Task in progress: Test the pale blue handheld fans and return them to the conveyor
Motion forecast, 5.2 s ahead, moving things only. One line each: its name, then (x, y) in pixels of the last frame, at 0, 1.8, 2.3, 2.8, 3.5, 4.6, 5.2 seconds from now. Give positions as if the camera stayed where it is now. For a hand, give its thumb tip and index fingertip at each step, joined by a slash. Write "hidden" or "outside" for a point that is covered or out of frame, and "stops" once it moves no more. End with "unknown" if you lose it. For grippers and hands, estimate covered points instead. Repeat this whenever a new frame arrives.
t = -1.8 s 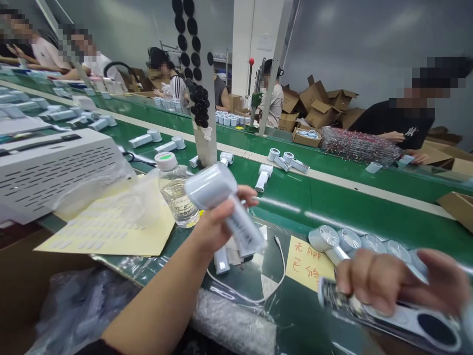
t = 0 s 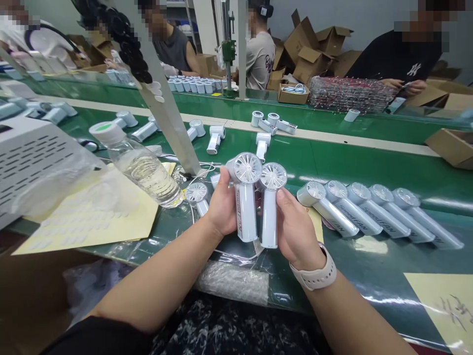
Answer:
pale blue handheld fan: (217, 182) (214, 172) (220, 177) (212, 171) (208, 174) (202, 175) (201, 176)
pale blue handheld fan: (262, 145) (262, 145) (238, 163) (222, 168) (216, 167) (217, 168) (211, 166)
white charging cable: (247, 261) (247, 261) (247, 261) (244, 272) (212, 294) (216, 281) (216, 288)
left hand: (226, 161)/(267, 182) (202, 150)/(215, 157) (217, 157)/(232, 167) (186, 154)/(226, 164) (188, 164)/(226, 177) (175, 157)/(219, 176) (172, 170)/(223, 183)
right hand: (276, 187)/(268, 180) (287, 158)/(289, 151) (253, 174)/(247, 175) (248, 220)/(246, 220) (232, 209)/(238, 227) (239, 208)/(240, 224) (238, 208)/(243, 226)

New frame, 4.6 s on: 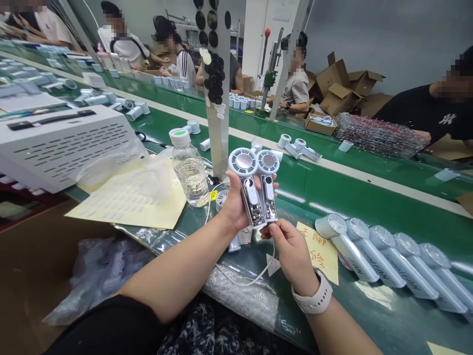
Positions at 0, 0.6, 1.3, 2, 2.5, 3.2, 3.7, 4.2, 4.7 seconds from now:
pale blue handheld fan: (248, 184) (250, 187) (279, 211) (278, 209) (266, 201) (272, 206) (309, 226) stops
pale blue handheld fan: (268, 183) (271, 183) (301, 200) (302, 203) (292, 206) (288, 211) (275, 203) (287, 215) (291, 216)
white charging cable: (242, 285) (244, 292) (244, 317) stops
left hand: (231, 165)/(256, 188) (233, 177)/(261, 195) (290, 223)/(287, 223) (276, 209)/(287, 221) (253, 179)/(276, 206) (272, 182)/(278, 210) (266, 184)/(284, 203) (279, 192)/(278, 191) (276, 249)/(277, 239)
right hand: (268, 221)/(263, 236) (270, 221)/(266, 239) (299, 214)/(295, 213) (298, 224)/(296, 229) (306, 217)/(304, 214) (306, 205)/(304, 225) (291, 215)/(294, 215) (284, 228)/(275, 212) (277, 228)/(279, 216)

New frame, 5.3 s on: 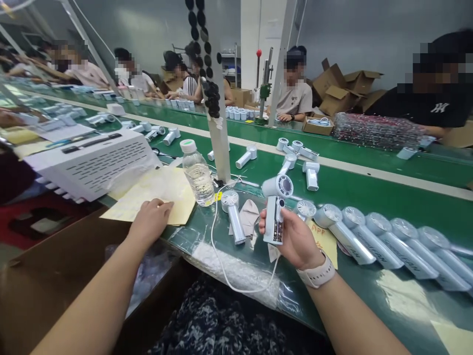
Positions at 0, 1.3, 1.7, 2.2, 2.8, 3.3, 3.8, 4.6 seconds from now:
pale blue handheld fan: (276, 206) (276, 207) (263, 218) (266, 215) (277, 209) (265, 216) (260, 217) (244, 214)
clear plastic bag: (163, 185) (163, 185) (163, 185) (163, 190) (238, 225) (219, 208) (225, 217) (197, 208)
left hand: (170, 209)/(175, 209) (282, 238)/(260, 236) (204, 205)/(201, 206) (154, 191)/(148, 190) (216, 209)/(226, 217) (250, 220)/(249, 222) (235, 224)/(232, 232) (245, 236)/(245, 241)
right hand: (279, 206)/(269, 208) (267, 224)/(265, 214) (253, 238)/(251, 224) (259, 227)/(256, 222) (268, 219)/(268, 217) (257, 226)/(258, 220) (254, 227)/(257, 215) (246, 242)/(243, 231)

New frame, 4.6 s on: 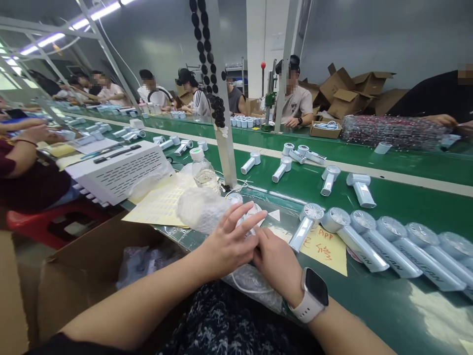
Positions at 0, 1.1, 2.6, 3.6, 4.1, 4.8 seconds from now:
pale blue handheld fan: (305, 226) (305, 226) (256, 175) (261, 182) (251, 177) (250, 179)
pale blue handheld fan: (250, 217) (106, 262) hidden hidden hidden hidden
pale blue handheld fan: (360, 188) (360, 188) hidden (278, 180) (262, 172) (262, 173)
pale blue handheld fan: (329, 179) (329, 179) hidden (236, 184) stops
white charging cable: (251, 291) (251, 291) (259, 256) (251, 268) (250, 258) (251, 263)
clear plastic bag: (205, 210) (105, 256) hidden hidden hidden hidden
left hand: (249, 237)/(249, 241) (98, 201)/(126, 220) (263, 174)/(264, 177) (248, 172)/(271, 189) (238, 163)/(259, 176) (236, 169)/(260, 184)
right hand: (252, 244)/(249, 233) (273, 228)/(264, 228) unknown

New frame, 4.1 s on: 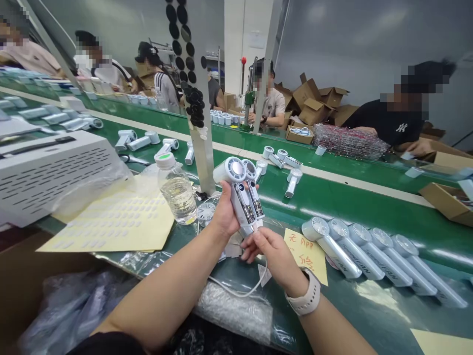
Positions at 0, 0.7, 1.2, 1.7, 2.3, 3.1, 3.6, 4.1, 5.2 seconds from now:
pale blue handheld fan: (238, 192) (239, 197) (236, 196) (242, 196) (254, 207) (238, 199) (235, 199) (240, 193) hidden
pale blue handheld fan: (253, 189) (255, 193) (254, 193) (259, 192) (262, 207) (249, 196) (244, 195) (255, 197) (287, 190)
pale blue handheld fan: (293, 181) (293, 181) (293, 181) (293, 181) (293, 181) (282, 179) (275, 174) (272, 226) hidden
pale blue handheld fan: (260, 169) (260, 169) (260, 169) (260, 169) (260, 169) (260, 169) (261, 177) (250, 252) (250, 252)
white charging cable: (241, 296) (243, 306) (239, 295) (243, 298) (251, 303) stops
left hand: (222, 175)/(246, 190) (222, 184)/(248, 200) (217, 177)/(243, 198) (223, 180)/(248, 200) (259, 190)/(264, 208) (235, 182)/(249, 192) (232, 186)/(245, 192) (237, 184)/(251, 188) unknown
right hand: (255, 227)/(250, 243) (251, 234)/(254, 249) (256, 227)/(256, 244) (260, 222)/(255, 239) (301, 193)/(302, 194) (271, 193)/(278, 189) (266, 194)/(273, 190) (261, 242)/(261, 234) (273, 240)/(269, 211)

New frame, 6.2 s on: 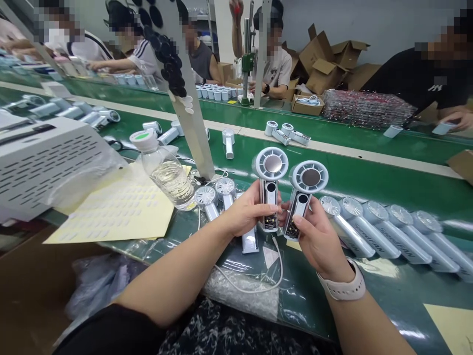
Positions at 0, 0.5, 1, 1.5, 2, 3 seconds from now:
pale blue handheld fan: (271, 187) (267, 186) (270, 188) (270, 189) (271, 194) (277, 196)
pale blue handheld fan: (303, 195) (304, 197) (306, 201) (307, 202) (304, 205) (318, 205)
left hand: (280, 209)/(275, 191) (280, 211)/(276, 190) (283, 204)/(273, 195) (281, 198)/(277, 197) (267, 186)/(267, 189) (282, 201)/(283, 185)
right hand: (292, 213)/(295, 196) (294, 213)/(295, 199) (303, 210)/(296, 205) (302, 208)/(297, 203) (315, 198)/(293, 200) (333, 202)/(319, 196)

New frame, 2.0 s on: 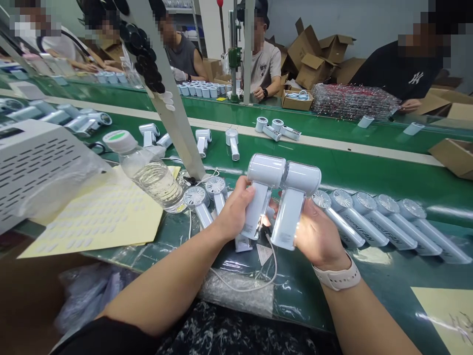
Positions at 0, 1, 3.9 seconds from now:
pale blue handheld fan: (261, 191) (266, 193) (263, 205)
pale blue handheld fan: (294, 200) (308, 199) hidden
left hand: (255, 184)/(256, 187) (270, 198)/(272, 182) (256, 206)/(252, 166)
right hand: (304, 193)/(283, 196) (322, 196)/(308, 191) (268, 244)/(290, 173)

